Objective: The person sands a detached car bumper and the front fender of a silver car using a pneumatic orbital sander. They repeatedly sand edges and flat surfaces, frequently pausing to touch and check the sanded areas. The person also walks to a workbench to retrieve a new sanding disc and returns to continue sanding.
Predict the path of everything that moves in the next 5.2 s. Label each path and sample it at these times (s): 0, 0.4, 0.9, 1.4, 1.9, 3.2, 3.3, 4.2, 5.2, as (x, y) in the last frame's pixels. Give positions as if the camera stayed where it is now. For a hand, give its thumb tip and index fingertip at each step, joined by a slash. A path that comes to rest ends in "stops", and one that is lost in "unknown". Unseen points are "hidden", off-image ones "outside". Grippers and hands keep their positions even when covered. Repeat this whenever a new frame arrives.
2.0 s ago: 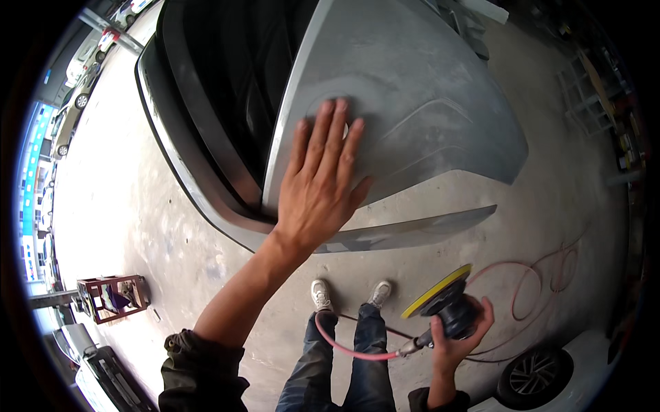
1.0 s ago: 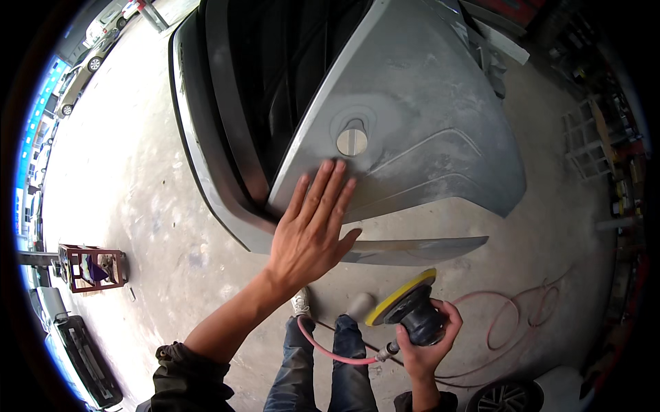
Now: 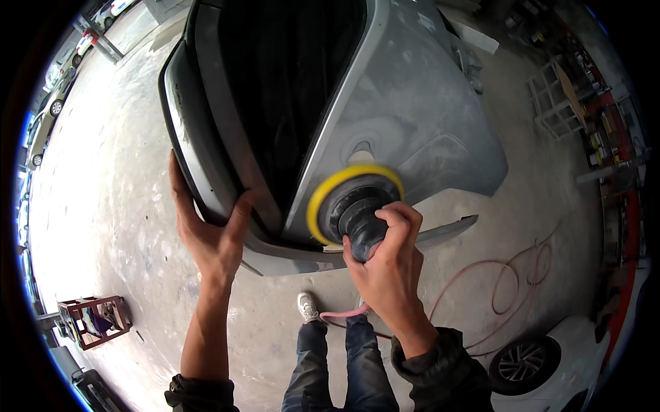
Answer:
black pneumatic orbital sander with yellow pad and pink air hose: (359, 215) (359, 219) (353, 225) (348, 200) (375, 174) (457, 263) (447, 279) (398, 182) (401, 169)
left hand: (251, 193)/(176, 151) (246, 195)/(179, 153) (246, 196)/(177, 151) (244, 195)/(178, 150) (240, 198)/(175, 154) (328, 243)/(332, 193) (352, 219)/(363, 163) (240, 155)/(175, 125) (242, 156)/(176, 123)
right hand: (350, 246)/(381, 213) (352, 256)/(380, 220) (346, 257)/(375, 223) (340, 239)/(368, 196) (365, 200)/(407, 167) (444, 282)/(497, 256) (435, 300)/(486, 271) (391, 208)/(426, 174) (396, 192)/(432, 161)

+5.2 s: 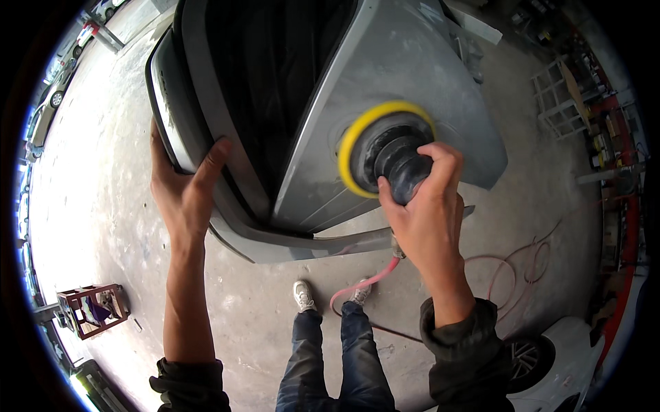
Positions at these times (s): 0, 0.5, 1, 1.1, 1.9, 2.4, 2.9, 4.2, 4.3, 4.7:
black pneumatic orbital sander with yellow pad and pink air hose: (393, 157) (415, 155) (390, 162) (391, 167) (416, 159) (381, 162) (457, 255) (441, 315) (433, 313) (380, 325)
left hand: (231, 141)/(170, 110) (232, 143)/(173, 111) (233, 142)/(171, 111) (231, 142)/(170, 111) (230, 145)/(171, 113) (228, 147)/(170, 115) (242, 183)/(178, 156) (326, 267)/(319, 231) (309, 256)/(292, 221) (270, 198)/(234, 146)
right hand: (388, 180)/(424, 149) (402, 177)/(442, 146) (382, 188)/(419, 153) (384, 194)/(421, 160) (407, 177)/(447, 149) (373, 189)/(407, 153) (443, 273)/(502, 252) (435, 327)/(465, 309) (426, 327)/(457, 310) (371, 343)/(406, 315)

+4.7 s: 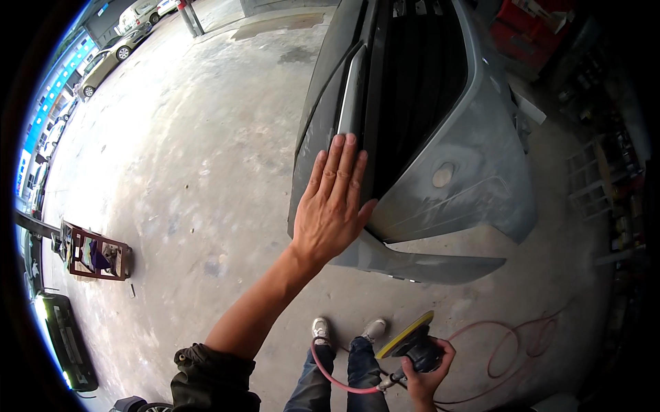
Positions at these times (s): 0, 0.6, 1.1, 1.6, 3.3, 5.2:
black pneumatic orbital sander with yellow pad and pink air hose: (414, 345) (397, 324) (369, 281) (363, 244) (341, 207) (339, 252)
left hand: (368, 205)/(361, 152) (348, 250)/(342, 210) (315, 296)/(320, 284) (345, 349)/(354, 344) (369, 349)/(368, 328) (357, 362)/(365, 348)
right hand: (402, 360)/(438, 340) (386, 344)/(428, 314) (356, 306)/(401, 274) (349, 271)/(392, 239) (323, 241)/(357, 203) (329, 272)/(365, 240)

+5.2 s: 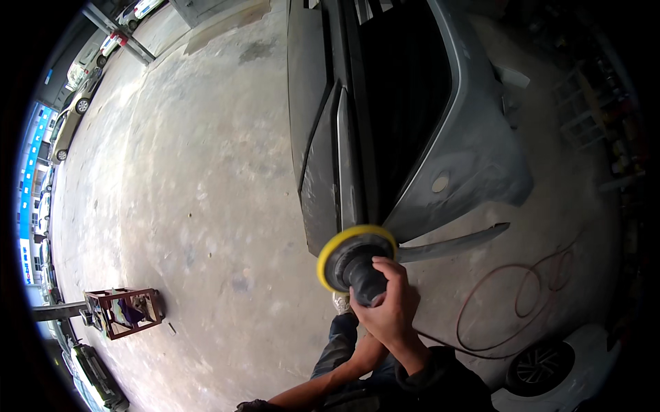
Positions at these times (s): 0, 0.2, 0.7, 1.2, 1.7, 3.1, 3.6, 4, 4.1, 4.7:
black pneumatic orbital sander with yellow pad and pink air hose: (360, 269) (373, 244) (360, 202) (367, 197) (359, 187) (410, 262) (421, 261) (423, 264) (425, 263) (399, 224)
left hand: (394, 337)/(397, 324) (388, 327)/(384, 318) (385, 316)/(381, 308) (386, 314)/(384, 303) (392, 304)/(394, 294) (338, 169)/(302, 125) (347, 184)/(302, 125) (348, 182)/(303, 126) (348, 182)/(303, 125) (343, 184)/(309, 140)
right hand: (356, 284)/(378, 257) (365, 267)/(396, 236) (351, 232)/(388, 189) (357, 228)/(393, 183) (352, 224)/(380, 179) (399, 289)/(437, 249) (412, 289)/(451, 253) (412, 292)/(451, 257) (412, 292)/(451, 257) (392, 253)/(426, 208)

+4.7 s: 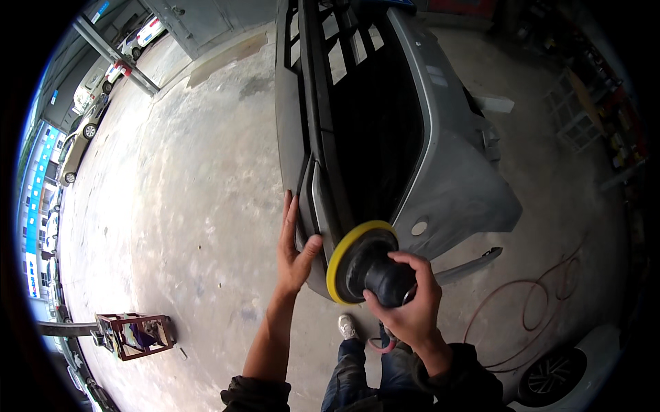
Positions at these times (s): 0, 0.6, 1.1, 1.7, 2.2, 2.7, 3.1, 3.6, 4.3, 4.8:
black pneumatic orbital sander with yellow pad and pink air hose: (373, 271) (338, 237) (395, 342) (415, 369) (423, 363) (394, 364) (399, 366) (434, 358) (454, 318) (448, 310)
left hand: (326, 236)/(296, 196) (313, 235)/(300, 201) (342, 199)/(308, 154) (348, 274)/(299, 247) (342, 269)/(301, 239) (345, 287)/(303, 256) (340, 302)/(318, 286) (366, 291)/(361, 279) (417, 303)/(427, 295) (419, 286)/(437, 279)
right hand: (369, 295)/(396, 257) (334, 269)/(362, 221) (389, 357)/(417, 336) (409, 379)/(433, 363) (416, 372)/(438, 358) (386, 373)/(410, 364) (391, 373)/(413, 366) (426, 364)/(444, 360) (448, 322)/(462, 321) (443, 316)/(457, 309)

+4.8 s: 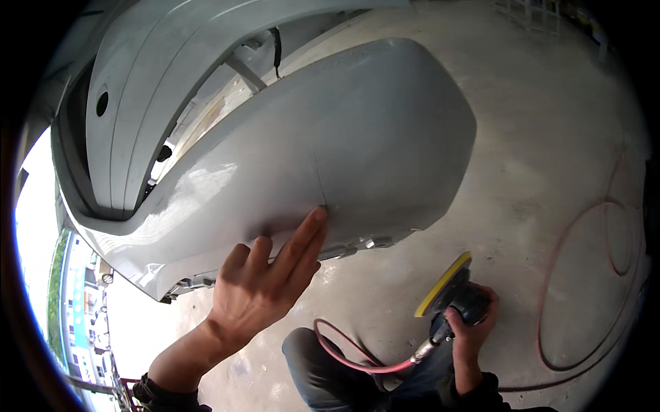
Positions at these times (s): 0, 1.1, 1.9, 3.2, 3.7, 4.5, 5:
black pneumatic orbital sander with yellow pad and pink air hose: (456, 295) (476, 294) (473, 293) (465, 281) (461, 281) (471, 287) (463, 314)
left hand: (299, 262)/(315, 227) (391, 273)/(372, 223) (322, 216)/(302, 212) (261, 223)/(248, 227) (247, 233)/(237, 237) (172, 291)/(175, 297) (191, 300)/(186, 306)
right hand: (449, 312)/(477, 286) (471, 305)/(493, 289) (472, 302)/(492, 288) (458, 293)/(482, 281) (453, 294)/(478, 282) (463, 306)/(493, 287) (449, 324)/(482, 311)

